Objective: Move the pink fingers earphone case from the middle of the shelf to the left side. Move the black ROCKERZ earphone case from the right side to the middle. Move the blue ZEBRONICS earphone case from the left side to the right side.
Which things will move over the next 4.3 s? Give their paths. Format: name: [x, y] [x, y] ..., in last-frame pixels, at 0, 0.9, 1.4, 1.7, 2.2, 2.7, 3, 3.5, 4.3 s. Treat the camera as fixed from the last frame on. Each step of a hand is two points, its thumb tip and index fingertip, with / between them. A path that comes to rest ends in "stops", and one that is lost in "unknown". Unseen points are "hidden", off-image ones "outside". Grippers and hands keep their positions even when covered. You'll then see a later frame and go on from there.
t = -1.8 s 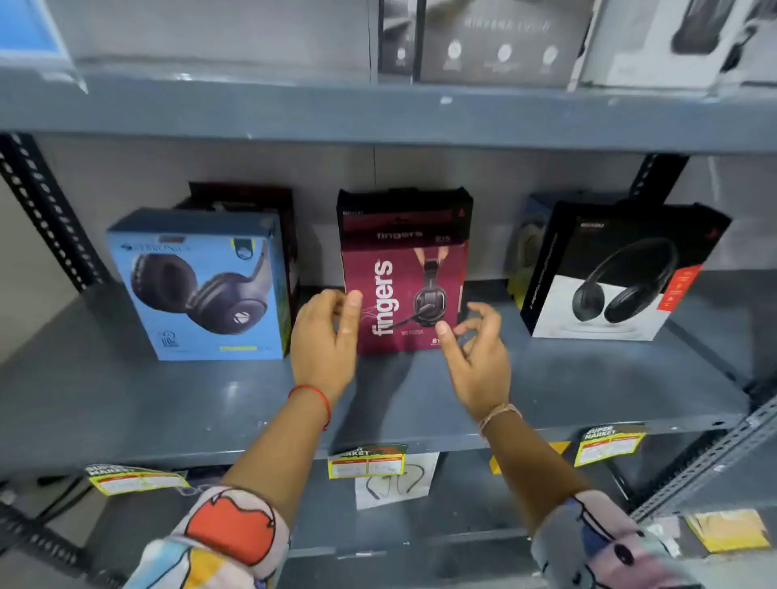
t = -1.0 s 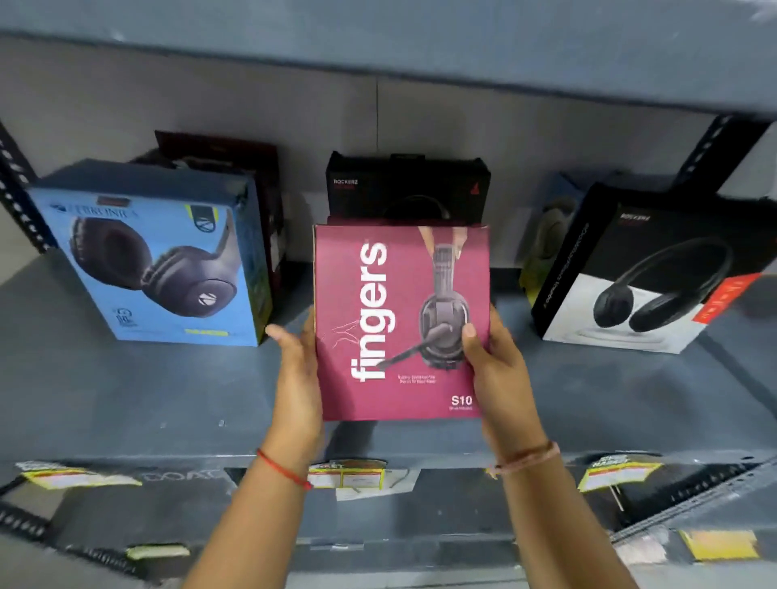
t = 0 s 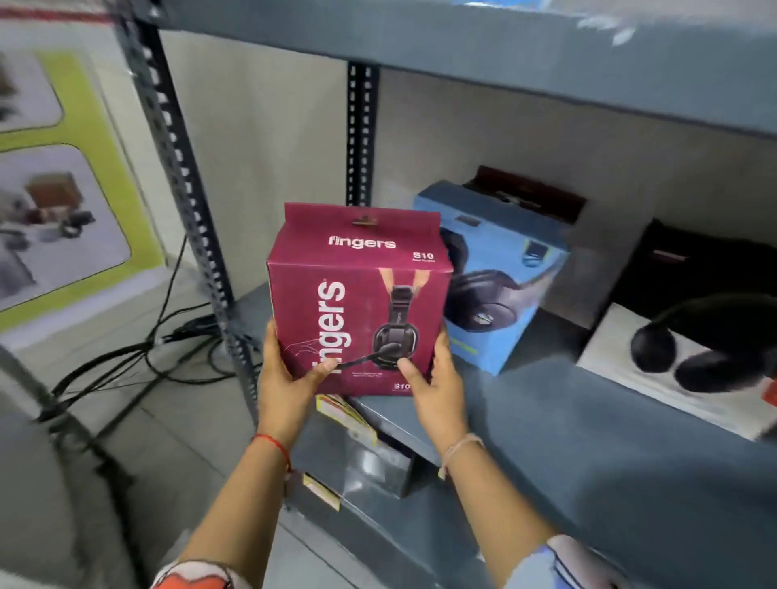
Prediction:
pink fingers headphone box: [358, 313] [307, 266] stops
black ROCKERZ headphone box: outside outside outside outside outside outside [765, 399] [741, 383] [706, 382]
blue ZEBRONICS headphone box: [495, 277] [495, 277] [495, 277] [495, 277] [495, 277] [495, 277] [495, 277] [495, 277] [482, 291]
left hand: [337, 360]/[297, 311] [518, 421]/[489, 392] outside outside unknown
right hand: [397, 361]/[429, 312] [530, 451]/[549, 427] outside outside outside outside outside [761, 458]/outside [511, 330]/[541, 310]

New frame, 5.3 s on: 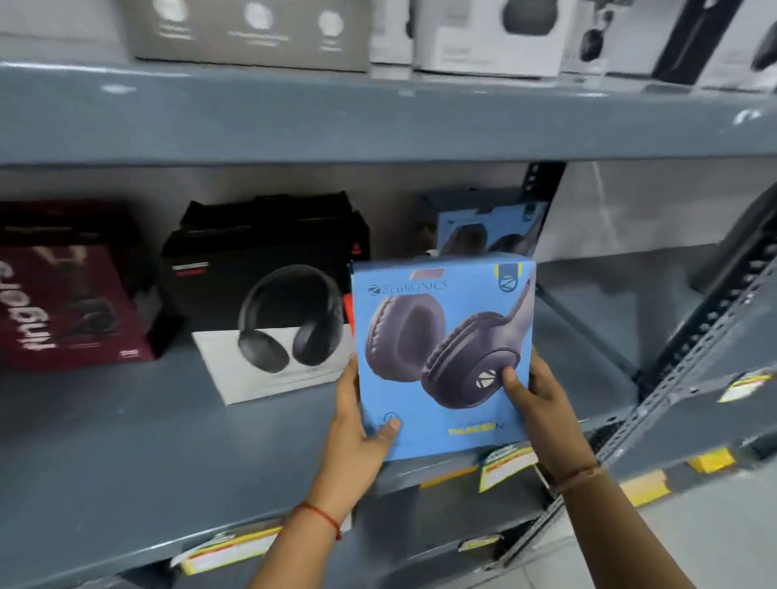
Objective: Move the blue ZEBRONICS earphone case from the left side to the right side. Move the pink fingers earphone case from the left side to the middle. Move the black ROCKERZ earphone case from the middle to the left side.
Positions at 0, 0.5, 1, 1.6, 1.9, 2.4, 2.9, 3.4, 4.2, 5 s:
pink fingers headphone box: outside outside outside outside outside outside [20, 361] [99, 332] outside outside
pink fingers headphone box: [73, 291] [73, 291] [73, 291] [73, 291] [73, 291] [73, 291] [73, 291] [45, 220] outside outside
blue ZEBRONICS headphone box: [443, 356] [506, 305] [517, 296] stops
left hand: [401, 415]/[370, 350] [479, 349]/[453, 305] [403, 370]/[388, 359] outside outside unknown
right hand: [497, 369]/[493, 346] [552, 317]/[555, 301] [460, 377]/[486, 356] outside outside outside [25, 402]/[57, 341] [78, 396]/[165, 311] [14, 551]/[65, 433] [205, 475]/[292, 381]

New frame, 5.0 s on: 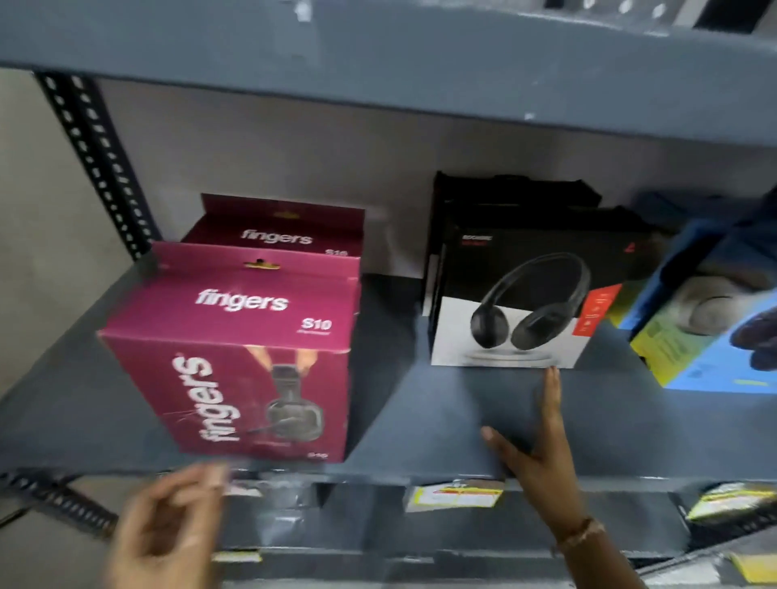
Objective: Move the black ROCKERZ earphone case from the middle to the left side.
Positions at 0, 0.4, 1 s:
black ROCKERZ headphone box: [528, 298] [528, 292] [516, 283]
left hand: [225, 475]/[219, 457] [492, 344]/[414, 293] [475, 340]/[446, 311]
right hand: [480, 428]/[544, 361] [550, 348]/[603, 295] [543, 347]/[541, 317]

